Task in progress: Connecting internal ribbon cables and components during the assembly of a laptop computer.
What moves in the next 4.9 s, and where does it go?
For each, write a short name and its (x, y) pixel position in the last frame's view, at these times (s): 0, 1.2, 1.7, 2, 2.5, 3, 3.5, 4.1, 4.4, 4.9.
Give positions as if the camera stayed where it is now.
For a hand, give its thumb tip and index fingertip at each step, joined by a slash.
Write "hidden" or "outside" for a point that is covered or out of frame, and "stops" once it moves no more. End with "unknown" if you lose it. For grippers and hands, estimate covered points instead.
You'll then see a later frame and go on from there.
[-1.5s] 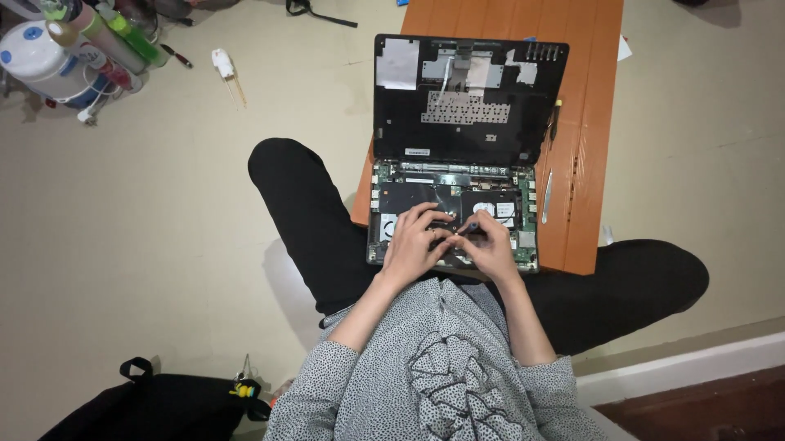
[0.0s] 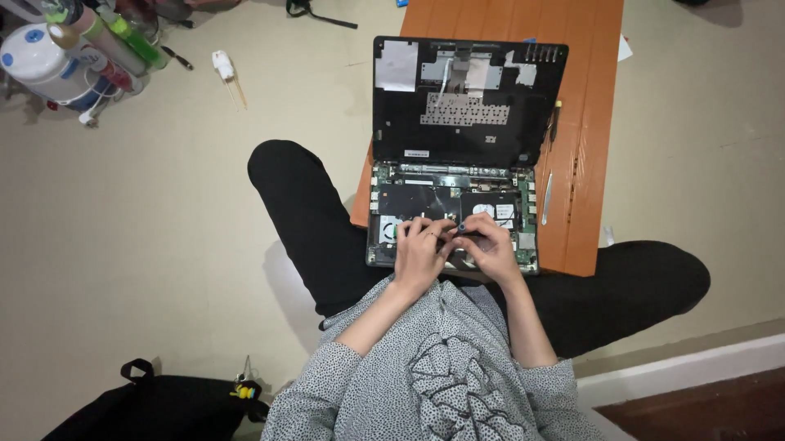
small black screwdriver with blue cap: (460, 229) (469, 232) (464, 231) (468, 232) (465, 232) (466, 238) (466, 232) (486, 231) (493, 222) (527, 226)
left hand: (457, 243)/(452, 226) (456, 243)/(456, 220) (451, 245)/(453, 221) (450, 247)/(454, 225) (451, 250)/(451, 218) (451, 247)/(454, 221) (449, 246)/(453, 220) (436, 233)/(445, 209) (432, 237)/(447, 243) (445, 242)/(450, 246)
right hand: (453, 241)/(460, 233) (449, 241)/(459, 237) (452, 240)/(453, 236) (451, 239)/(457, 235) (448, 239)/(459, 236) (452, 241)/(453, 237) (449, 240)/(455, 236) (464, 228)/(462, 229) (493, 211)/(463, 219) (535, 213)/(502, 206)

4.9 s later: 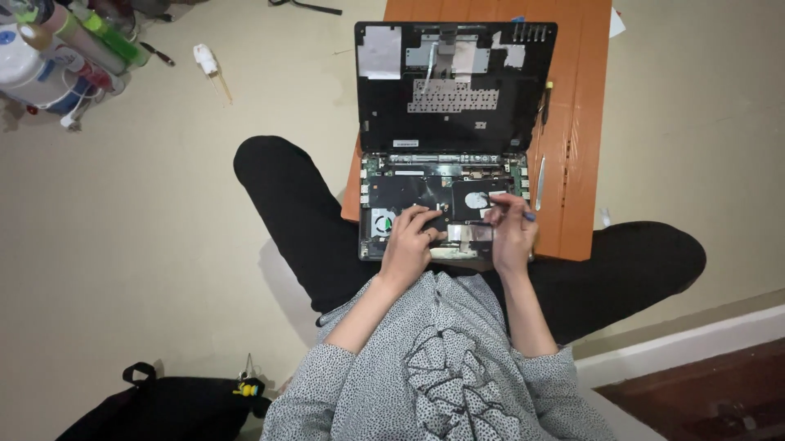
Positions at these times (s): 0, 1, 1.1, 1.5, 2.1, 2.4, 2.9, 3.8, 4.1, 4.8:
small black screwdriver with blue cap: (520, 214) (580, 204) (580, 202) (578, 201) (582, 203) (585, 202) (468, 234) (477, 237) stops
left hand: (438, 233)/(444, 237) (417, 222)/(441, 214) (417, 222)/(440, 214) (417, 224)/(438, 216) (429, 232)/(445, 228) (431, 232)/(445, 235) (430, 235)/(443, 227) (450, 243)/(444, 219) (448, 236)/(439, 214) (446, 234)/(440, 211)
right hand: (528, 200)/(495, 195) (560, 212)/(571, 208) (559, 210)/(569, 207) (565, 210)/(566, 212) (566, 205)/(570, 208) (570, 199)/(577, 200) (455, 245)/(454, 227) (461, 244)/(461, 235) stops

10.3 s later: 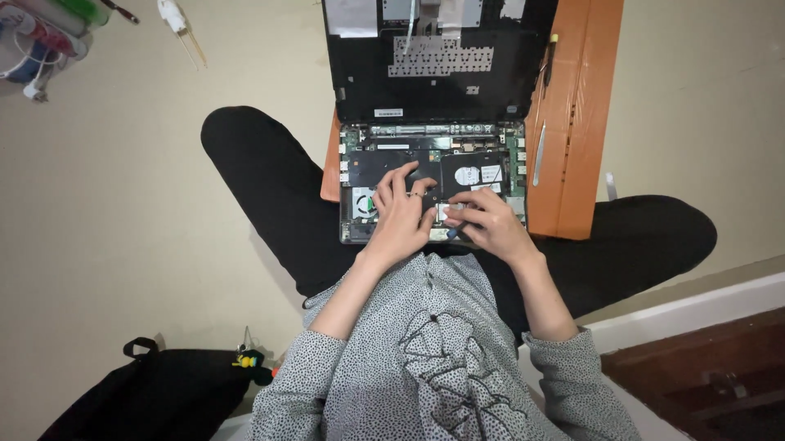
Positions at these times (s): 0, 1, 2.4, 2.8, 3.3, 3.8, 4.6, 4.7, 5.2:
small black screwdriver with blue cap: (457, 230) (467, 239) (469, 234) (466, 233) (463, 235) (463, 202) (452, 190) (451, 191) (447, 184)
left hand: (435, 208)/(434, 184) (438, 214)/(433, 186) (437, 213)/(420, 180) (438, 211)/(414, 176) (436, 213)/(399, 165) (435, 224)/(403, 180) (435, 221)/(394, 169) (435, 221)/(397, 166) (435, 220)/(405, 164)
right hand: (449, 220)/(448, 215) (450, 223)/(451, 213) (446, 226)/(445, 214) (445, 225)/(445, 218) (447, 220)/(446, 222) (443, 214)/(454, 204) (447, 210)/(455, 203) (447, 210)/(455, 203) (443, 210)/(453, 196)

